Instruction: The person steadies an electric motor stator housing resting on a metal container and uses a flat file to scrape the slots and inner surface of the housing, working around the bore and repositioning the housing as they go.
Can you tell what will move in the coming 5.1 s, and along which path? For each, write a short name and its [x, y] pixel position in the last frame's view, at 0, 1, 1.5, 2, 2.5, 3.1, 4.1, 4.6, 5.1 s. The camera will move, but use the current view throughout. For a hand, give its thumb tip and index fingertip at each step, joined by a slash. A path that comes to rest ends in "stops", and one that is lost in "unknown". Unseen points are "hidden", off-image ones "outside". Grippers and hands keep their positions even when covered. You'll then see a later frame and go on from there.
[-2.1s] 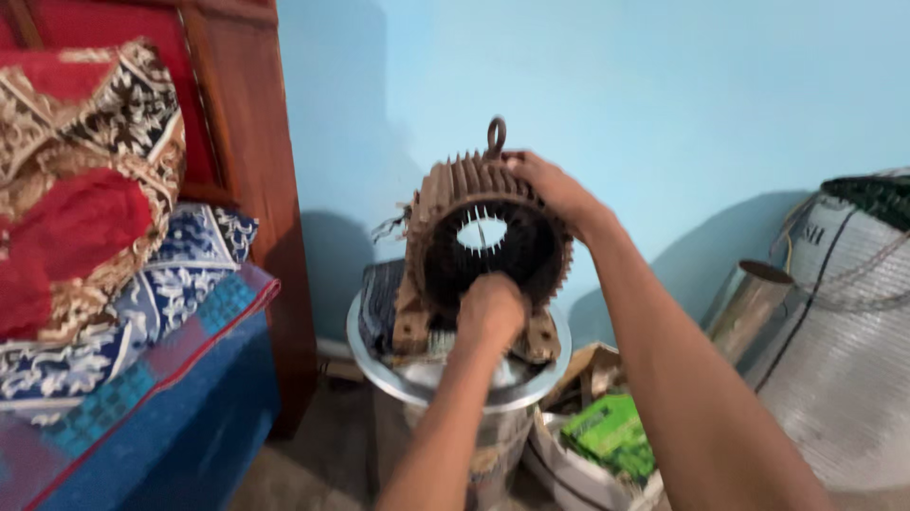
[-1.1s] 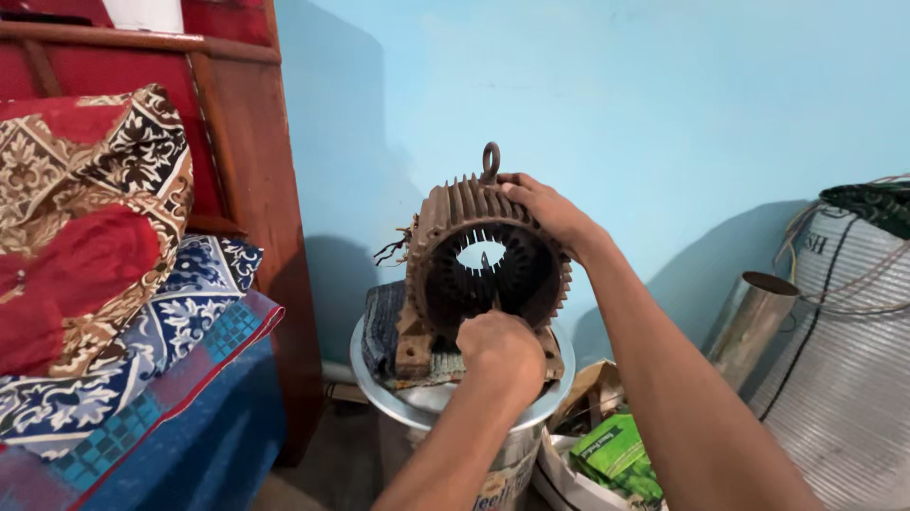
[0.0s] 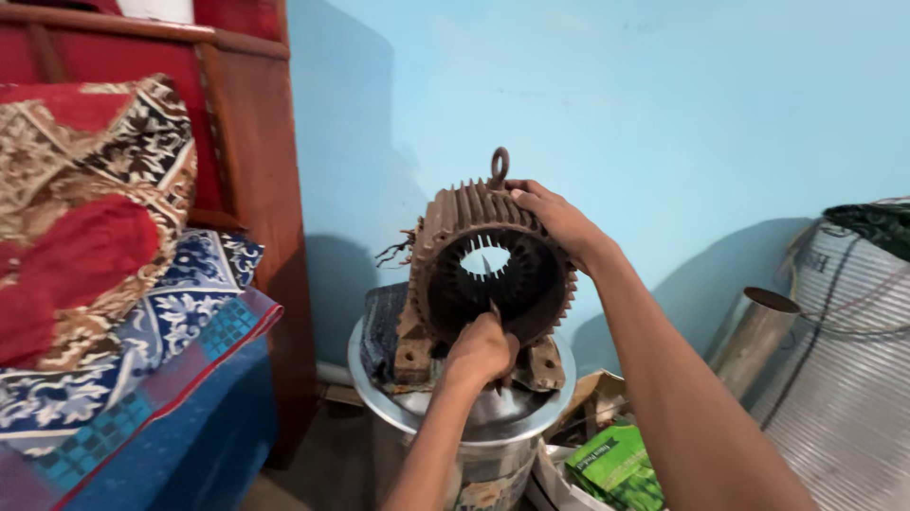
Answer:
long flat metal file: [493, 305] [499, 281] [506, 288] [508, 289] [516, 308] [509, 288] [491, 309] [503, 281] [519, 298]
left hand: [507, 331]/[497, 333] [528, 318]/[497, 301] [534, 331]/[501, 291] [538, 341]/[501, 302] [523, 319]/[513, 300] [533, 331]/[500, 291] [483, 377]/[468, 340] [534, 318]/[510, 305] [546, 338]/[509, 308]

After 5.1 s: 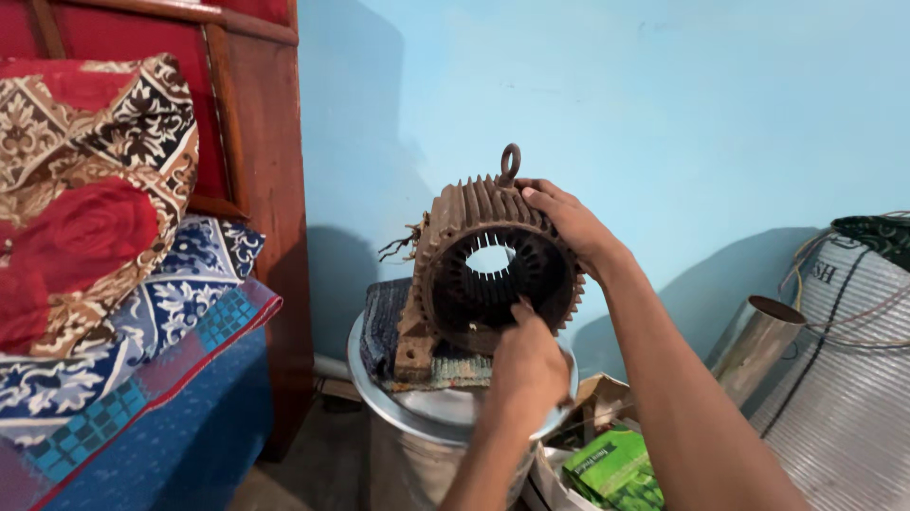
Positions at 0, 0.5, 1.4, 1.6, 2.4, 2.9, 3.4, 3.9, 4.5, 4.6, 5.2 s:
long flat metal file: [522, 298] [522, 288] [530, 307] [516, 282] [520, 275] [518, 315] [523, 305] [514, 286] [502, 326] [508, 310] [506, 291]
left hand: [549, 339]/[511, 308] [556, 339]/[516, 304] [544, 323]/[533, 312] [545, 315]/[521, 299] [547, 313]/[539, 309] [521, 364]/[507, 355] [541, 339]/[514, 323] [545, 322]/[508, 302] [501, 383]/[504, 369] [514, 350]/[514, 351] [519, 311]/[502, 312]

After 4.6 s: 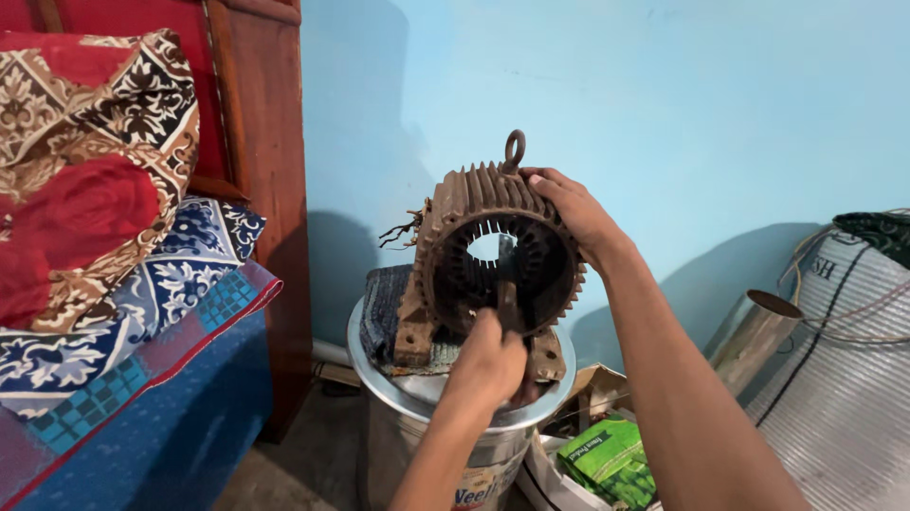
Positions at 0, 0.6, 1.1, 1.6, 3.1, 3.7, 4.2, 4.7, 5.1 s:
long flat metal file: [508, 298] [505, 279] [522, 273] [531, 278] [520, 243] [511, 297] [500, 359] [485, 384] [476, 279]
left hand: [512, 338]/[512, 339] [518, 299]/[501, 301] [535, 300]/[524, 301] [544, 303]/[519, 296] [553, 274]/[556, 294] [559, 280]/[547, 279] [474, 435]/[460, 435] [471, 425]/[467, 440] [454, 177]/[453, 175]
right hand: [534, 180]/[517, 177] [533, 176]/[517, 171] [534, 178]/[516, 175] [534, 180]/[516, 175] [533, 173]/[515, 171] [532, 176]/[518, 171] [610, 248]/[602, 248] [518, 455]/[517, 440] [480, 305]/[470, 290]

